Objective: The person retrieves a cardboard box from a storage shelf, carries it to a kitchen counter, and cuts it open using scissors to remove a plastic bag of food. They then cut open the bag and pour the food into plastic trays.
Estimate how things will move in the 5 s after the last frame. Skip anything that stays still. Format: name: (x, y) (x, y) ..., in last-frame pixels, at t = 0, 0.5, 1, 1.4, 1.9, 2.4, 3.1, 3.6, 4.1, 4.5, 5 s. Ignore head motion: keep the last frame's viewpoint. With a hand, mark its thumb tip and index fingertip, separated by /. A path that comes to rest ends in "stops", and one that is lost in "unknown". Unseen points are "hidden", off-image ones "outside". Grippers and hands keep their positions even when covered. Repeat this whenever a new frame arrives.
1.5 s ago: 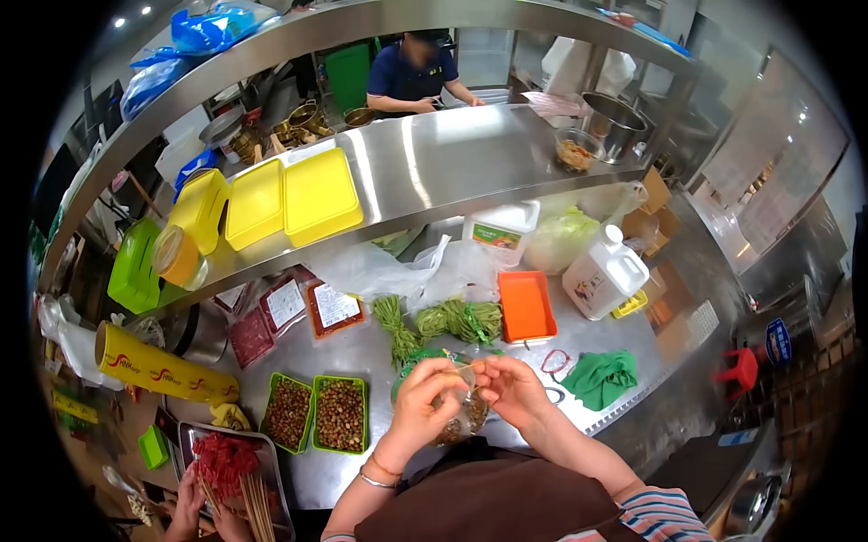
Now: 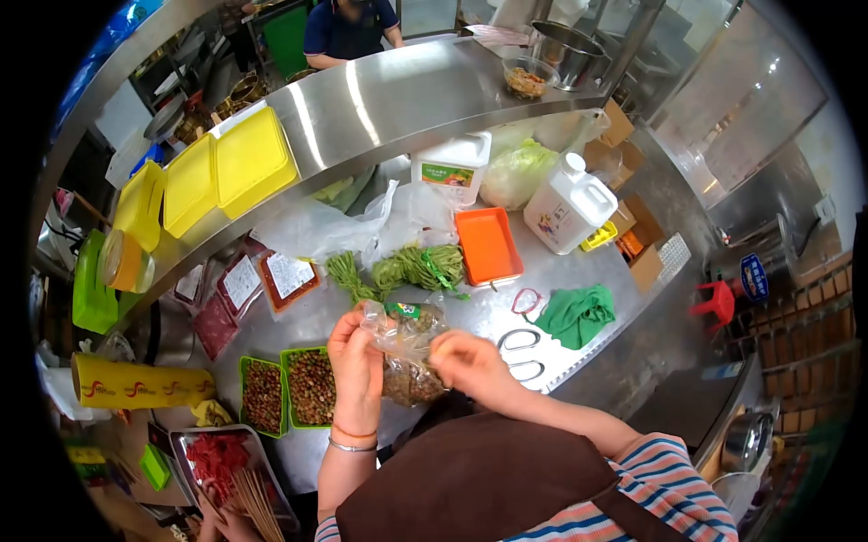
clear plastic bag of mixed nuts: (406, 359) (399, 362) (429, 349) (430, 357) (298, 348) (197, 362) stops
green plastic tray of nuts: (311, 388) (311, 388) (311, 388) (311, 388) (311, 388) (311, 388) (312, 386) (347, 393) (380, 380) (407, 339) (406, 339)
green plastic tray of nuts: (262, 396) (262, 396) (262, 396) (262, 396) (262, 396) (262, 396) (262, 396) (262, 396) (262, 396) (266, 386) (327, 399)
left hand: (374, 327)/(372, 320) (388, 383)/(338, 344) (428, 402)/(368, 337) (435, 387)/(412, 336) (278, 384)/(233, 365) (182, 368)/(157, 373) (193, 372)/(161, 367) (234, 421)/(206, 409) (285, 426)/(237, 411) (288, 412)/(237, 377) (348, 426)/(293, 393)
right hand: (433, 362)/(439, 367) (397, 390)/(384, 319) (420, 383)/(415, 348) (448, 398)/(450, 330) (298, 386)/(271, 306) (180, 351)/(162, 336) (324, 352)/(319, 343) (381, 372)/(377, 372) (424, 361)/(414, 354) (455, 327)/(451, 314) (482, 358)/(475, 344)

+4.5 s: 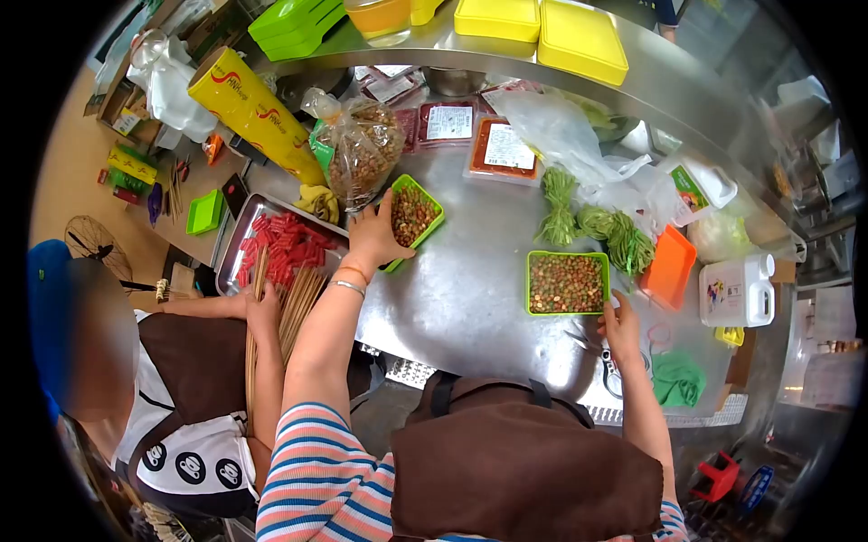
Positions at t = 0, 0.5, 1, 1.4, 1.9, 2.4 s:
green plastic tray of nuts: (406, 220) (462, 274) (477, 300) (470, 305) stops
left hand: (408, 257)/(386, 191) (461, 312)/(443, 244) (480, 337)/(462, 276) (415, 260)/(412, 241) (417, 247)/(417, 243) (524, 335)/(518, 322)
right hand: (607, 306)/(609, 294) (607, 347)/(609, 332) (600, 361)/(599, 347) (544, 365)/(542, 358) (503, 362)/(502, 355) (630, 512)/(623, 497)

